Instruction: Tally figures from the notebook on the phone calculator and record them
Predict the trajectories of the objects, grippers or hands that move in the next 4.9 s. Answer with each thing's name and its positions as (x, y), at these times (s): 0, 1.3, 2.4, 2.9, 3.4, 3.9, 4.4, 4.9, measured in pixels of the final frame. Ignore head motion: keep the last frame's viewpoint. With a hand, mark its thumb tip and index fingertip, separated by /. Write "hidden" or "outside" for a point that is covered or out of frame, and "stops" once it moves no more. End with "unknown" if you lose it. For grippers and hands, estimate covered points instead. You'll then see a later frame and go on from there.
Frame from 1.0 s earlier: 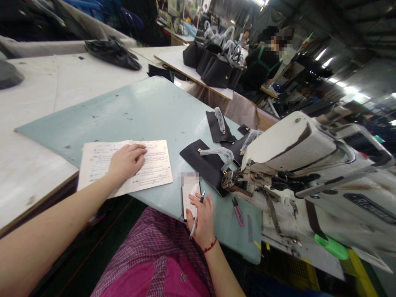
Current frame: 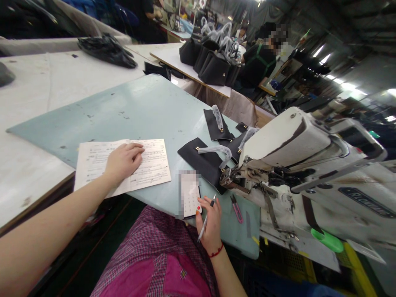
pen: (206, 219) (205, 218) (197, 218) (198, 217) (164, 204) (174, 185) (170, 187) (169, 188)
open notebook: (123, 166) (123, 166) (123, 166) (123, 166) (124, 166) (117, 169) (113, 168) (113, 168)
left hand: (141, 154)/(144, 151) (141, 154)/(144, 151) (141, 154)/(144, 151) (141, 154)/(144, 151) (142, 154)/(145, 151) (138, 158)/(141, 155) (150, 179)/(155, 172) (150, 180)/(155, 172)
right hand: (199, 213)/(199, 203) (194, 216)/(198, 205) (184, 218)/(195, 201) (185, 217)/(196, 200) (157, 197)/(151, 190) (162, 176)/(163, 178) (156, 180)/(157, 187) (156, 181)/(157, 188)

